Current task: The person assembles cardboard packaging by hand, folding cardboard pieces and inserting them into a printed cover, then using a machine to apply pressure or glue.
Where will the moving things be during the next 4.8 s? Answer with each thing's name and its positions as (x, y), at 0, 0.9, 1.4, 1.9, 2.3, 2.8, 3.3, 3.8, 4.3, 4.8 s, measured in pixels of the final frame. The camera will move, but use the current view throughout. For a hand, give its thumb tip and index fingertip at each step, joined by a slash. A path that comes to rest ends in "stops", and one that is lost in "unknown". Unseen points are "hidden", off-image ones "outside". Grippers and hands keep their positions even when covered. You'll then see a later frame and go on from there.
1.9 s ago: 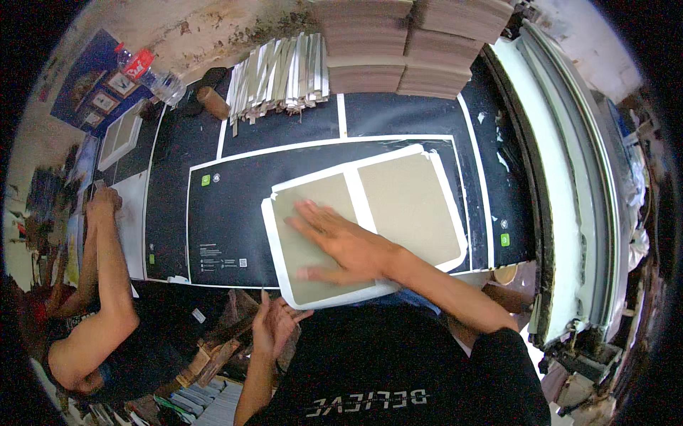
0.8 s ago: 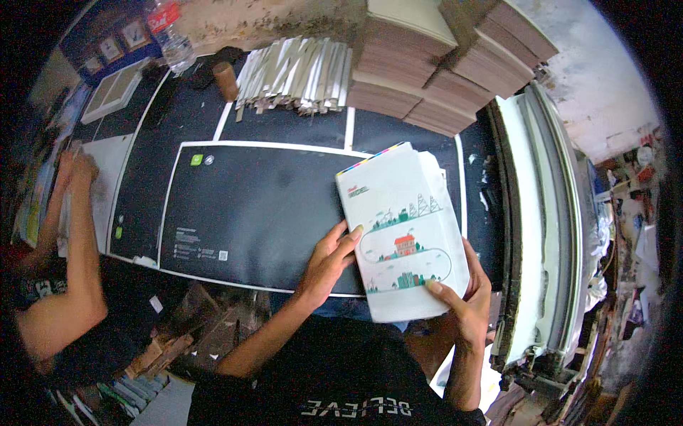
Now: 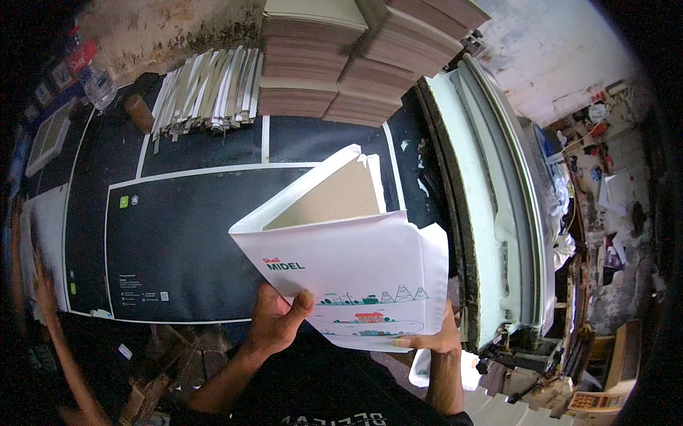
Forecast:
printed cover lined with two cardboard panels: (347, 268) (294, 245) (300, 245) (311, 252) (245, 257) (192, 247) (172, 255) (121, 262) (108, 262) (108, 262)
left hand: (308, 295)/(311, 274) (227, 245)/(248, 228) (246, 248)/(253, 230) (259, 246)/(262, 231) (203, 243)/(229, 231) (111, 267)/(126, 240) (107, 285)/(105, 273) (73, 291)/(60, 294) (291, 206)/(320, 189) (232, 192)/(227, 207)
right hand: (398, 345)/(396, 304) (379, 328)/(384, 227) (397, 328)/(367, 228) (421, 306)/(363, 214) (286, 346)/(258, 288) (318, 248)/(310, 224) (294, 238)/(297, 210) (311, 229)/(313, 227) (305, 220)/(294, 208) (259, 255)/(263, 258)

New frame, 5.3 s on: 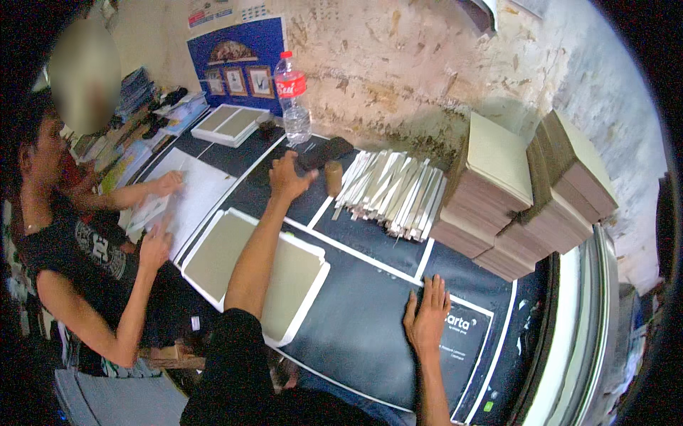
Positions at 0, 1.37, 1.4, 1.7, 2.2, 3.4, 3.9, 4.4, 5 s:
left hand: (314, 172)/(295, 156) (314, 171)/(310, 138) (314, 171)/(310, 138) (316, 171)/(310, 138) (314, 169)/(310, 137) (448, 263)/(440, 272) (463, 270)/(453, 283) (463, 269)/(453, 283) (460, 277)/(458, 259)

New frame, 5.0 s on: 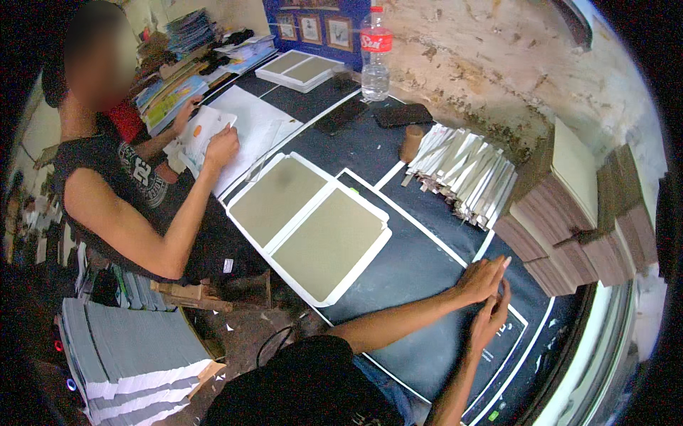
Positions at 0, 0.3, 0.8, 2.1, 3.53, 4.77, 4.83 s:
left hand: (499, 273)/(501, 255) (495, 261)/(489, 259) (486, 245)/(474, 252) (537, 373)/(523, 368) (570, 385)/(573, 377) (564, 409)/(575, 416) (566, 404)/(575, 413)
right hand: (493, 293)/(501, 278) (449, 306)/(467, 286) (411, 425)/outside unknown

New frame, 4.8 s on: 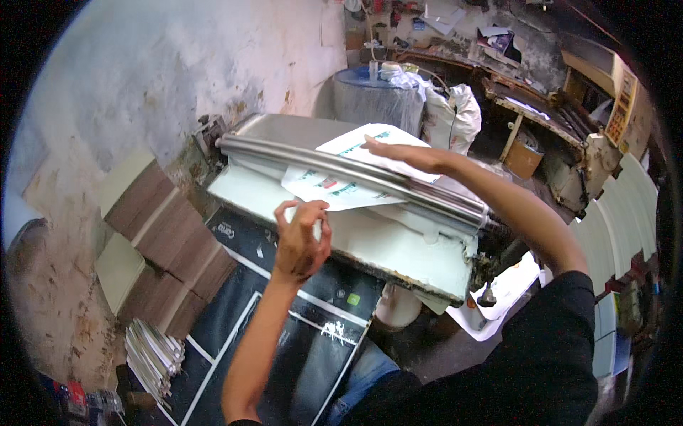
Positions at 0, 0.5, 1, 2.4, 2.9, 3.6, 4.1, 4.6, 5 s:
white printed cover sheet: (357, 165) (260, 237) (260, 394) (265, 365) (264, 367) (260, 379) (246, 408) (241, 412) (235, 412)
left hand: (322, 220)/(322, 211) (189, 299)/(141, 309) (188, 412)/(166, 397) (309, 379)/(297, 356) (309, 381)/(296, 356) (307, 379)/(293, 357) outside/(235, 411) outside/(233, 409) outside/(239, 415)
right hand: (370, 145)/(363, 143) (436, 209)/(427, 196) (274, 299)/(264, 288) (367, 356)/(342, 335) (362, 354)/(339, 340) (360, 364)/(338, 351) outside outside (236, 400)/(216, 393)

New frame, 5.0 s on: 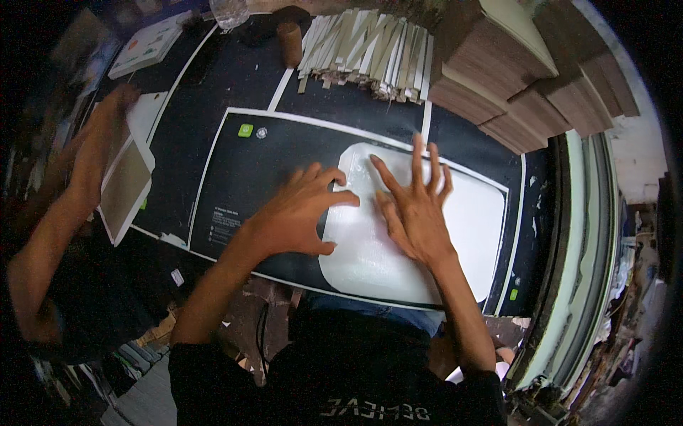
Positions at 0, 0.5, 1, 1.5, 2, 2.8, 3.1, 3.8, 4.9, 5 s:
white printed cover sheet: (411, 226) (420, 228) (426, 231) (424, 231) (422, 232) (436, 232) stops
grey cardboard panel: (518, 27) (518, 27) (518, 27) (518, 27) (518, 27) hidden hidden (389, 213) (380, 214) (378, 214)
left hand: (329, 245)/(355, 202) (331, 252)/(357, 204) (442, 239)/(479, 200) (435, 241)/(468, 200) (439, 243)/(474, 201) (391, 190)/(406, 143) (383, 113)/(354, 32) (350, 232)/(331, 204) (352, 248)/(330, 211) (351, 247)/(329, 211)
right hand: (385, 196)/(377, 162) (370, 182)/(364, 151) (503, 231)/(514, 202) (492, 227)/(501, 206) (507, 213)/(541, 190) (535, 43)/(532, 40) (595, 129)/(611, 112) (412, 258)/(419, 252) stops

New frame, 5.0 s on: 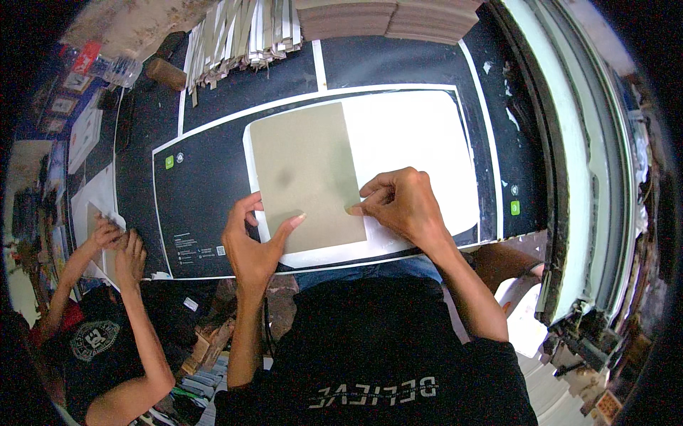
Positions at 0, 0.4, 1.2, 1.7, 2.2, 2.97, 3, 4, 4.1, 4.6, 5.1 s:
grey cardboard panel: hidden hidden hidden hidden hidden outside outside (409, 21) (421, 47) (419, 160) (417, 163)
left hand: (298, 220)/(261, 195) (300, 209)/(259, 174) unknown
right hand: (362, 206)/(369, 193) (363, 208)/(372, 199) (366, 209)/(370, 200) (361, 208)/(372, 199) (363, 207)/(373, 201) outside outside unknown

